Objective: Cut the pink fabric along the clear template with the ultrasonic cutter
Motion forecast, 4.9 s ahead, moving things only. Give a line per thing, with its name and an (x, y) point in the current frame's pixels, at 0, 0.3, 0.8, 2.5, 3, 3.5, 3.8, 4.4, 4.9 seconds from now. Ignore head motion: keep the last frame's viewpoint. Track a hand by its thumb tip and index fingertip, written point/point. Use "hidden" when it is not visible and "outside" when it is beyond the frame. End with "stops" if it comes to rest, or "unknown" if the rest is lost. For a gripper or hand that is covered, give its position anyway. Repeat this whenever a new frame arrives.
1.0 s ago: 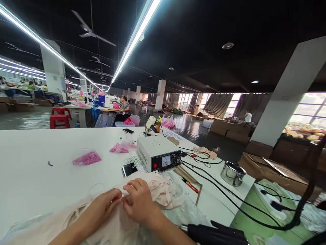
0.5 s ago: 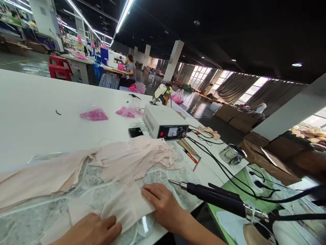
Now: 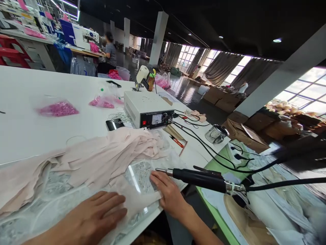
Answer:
black ultrasonic cutter: (200, 179) (200, 179) (200, 179) (200, 179) (217, 173) (215, 182) (213, 181) (211, 181) (208, 179)
single pale pink fabric piece: (120, 204) (127, 205) (128, 206) (126, 195) (126, 200) (124, 209) stops
left hand: (112, 220)/(124, 217) (113, 220)/(132, 213) (136, 211)/(159, 206) (141, 212)/(153, 209) (135, 210)/(154, 211) (133, 210)/(158, 208) stops
right hand: (164, 191)/(147, 176) (168, 185)/(155, 176) (181, 191)/(175, 187) (191, 195)/(197, 179) (213, 174)/(207, 164) (209, 188)/(202, 182) (207, 186)/(200, 181) (203, 185)/(198, 183) (201, 184)/(195, 181)

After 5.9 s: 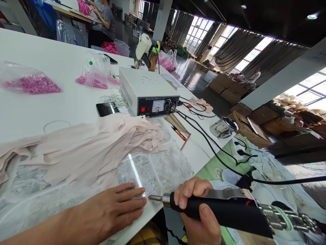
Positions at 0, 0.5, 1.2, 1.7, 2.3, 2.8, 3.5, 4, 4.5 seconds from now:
black ultrasonic cutter: (222, 211) (222, 211) (226, 220) (233, 220) (230, 216) (224, 205) (223, 199) (220, 192) (220, 192)
single pale pink fabric piece: (104, 223) (106, 221) (107, 222) (107, 223) (95, 230) (94, 227) (95, 217) (95, 212) (93, 213)
left hand: (129, 216)/(147, 215) (128, 218)/(148, 214) (127, 216)/(145, 213) (127, 214)/(146, 213) (121, 208)/(136, 202) (127, 202)/(142, 195) (126, 206)/(147, 196) (122, 211)/(151, 195) (129, 208)/(153, 196)
right hand: (205, 204)/(196, 199) (203, 204)/(195, 199) (205, 214)/(197, 208) (212, 210)/(204, 202) (207, 203)/(201, 195) (203, 194)/(199, 186) (205, 188)/(200, 181) (203, 181)/(198, 176) (202, 182)/(198, 177)

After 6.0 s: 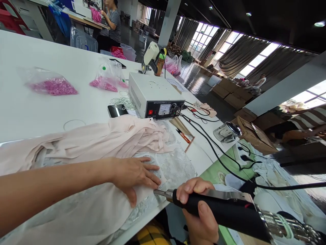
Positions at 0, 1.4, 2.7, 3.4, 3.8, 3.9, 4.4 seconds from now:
black ultrasonic cutter: (221, 211) (207, 216) (205, 221) (215, 218) (220, 199) (217, 193) (209, 175)
single pale pink fabric piece: (99, 212) (91, 217) (90, 221) (90, 222) (97, 214) (96, 212) (115, 203)
left hand: (137, 206)/(163, 195) (137, 205)/(161, 198) (136, 207)/(160, 202) (137, 205)/(162, 192) (128, 207)/(138, 192) (128, 217)/(139, 200) (122, 197)/(132, 186)
right hand: (202, 199)/(196, 197) (190, 208)/(184, 205) (188, 218)/(180, 211) (201, 215)/(192, 204) (205, 195)/(197, 187) unknown

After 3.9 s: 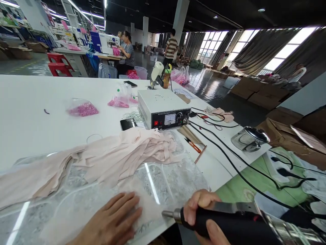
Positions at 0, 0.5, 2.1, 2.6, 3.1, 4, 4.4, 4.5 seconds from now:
black ultrasonic cutter: (220, 210) (213, 189) (192, 178) (192, 177) (192, 178) (191, 180) (185, 178) (184, 177)
single pale pink fabric piece: (104, 218) (120, 211) (119, 202) (119, 201) (117, 201) (109, 204) (104, 208) (104, 208)
left hand: (132, 228)/(143, 211) (126, 206)/(137, 196) (131, 200)/(142, 191) (135, 217)/(141, 194) (138, 220)/(142, 192) (136, 212)/(143, 191) (129, 203)/(143, 191) (129, 203)/(143, 191)

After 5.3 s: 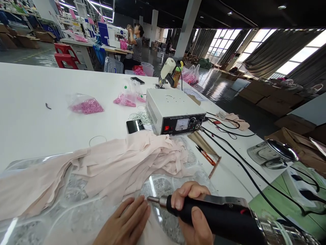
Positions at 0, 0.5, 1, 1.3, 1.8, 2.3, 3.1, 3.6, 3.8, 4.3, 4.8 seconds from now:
black ultrasonic cutter: (215, 217) (220, 214) (223, 215) (233, 223) (227, 221) (250, 236) (238, 232) outside outside outside outside
single pale pink fabric piece: (111, 225) (114, 225) (117, 227) (117, 228) (118, 227) (124, 226) (122, 227) (121, 229) (123, 232) outside outside
left hand: (139, 230)/(151, 211) (134, 226)/(152, 211) (135, 226)/(153, 212) (133, 225)/(155, 212) (137, 228)/(155, 213) (136, 226)/(153, 213) (135, 225)/(151, 217) (134, 220)/(154, 216) (136, 222)/(155, 217) (146, 239)/(159, 228) (149, 244)/(160, 230)
right hand: (196, 206)/(191, 200) (201, 202)/(195, 196) (203, 202)/(196, 196) (214, 211)/(205, 203) (205, 210)/(199, 204) (228, 227)/(217, 217) (213, 223)/(205, 212) outside/(232, 236) outside outside outside

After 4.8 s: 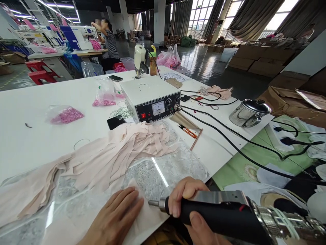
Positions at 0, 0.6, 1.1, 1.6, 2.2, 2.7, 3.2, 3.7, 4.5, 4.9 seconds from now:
black ultrasonic cutter: (215, 215) (199, 205) (220, 210) (223, 219) (210, 213) (193, 202) (224, 215) (232, 224) (213, 214) (206, 210)
single pale pink fabric piece: (104, 220) (103, 220) (98, 217) (99, 217) (98, 218) (98, 218) (99, 217) (102, 219) (100, 223) (101, 220)
left hand: (131, 214)/(144, 202) (130, 214)/(144, 203) (120, 206)/(139, 196) (125, 210)/(142, 201) (127, 214)/(142, 204) (127, 215)/(142, 205) (126, 215)/(143, 204) (131, 220)/(149, 207) stops
right hand: (192, 212)/(185, 200) (171, 204)/(171, 193) (202, 207)/(191, 197) (201, 218)/(194, 205) (190, 210)/(183, 199) (171, 201)/(168, 191) (202, 213)/(193, 202) (211, 224)/(202, 213) unknown

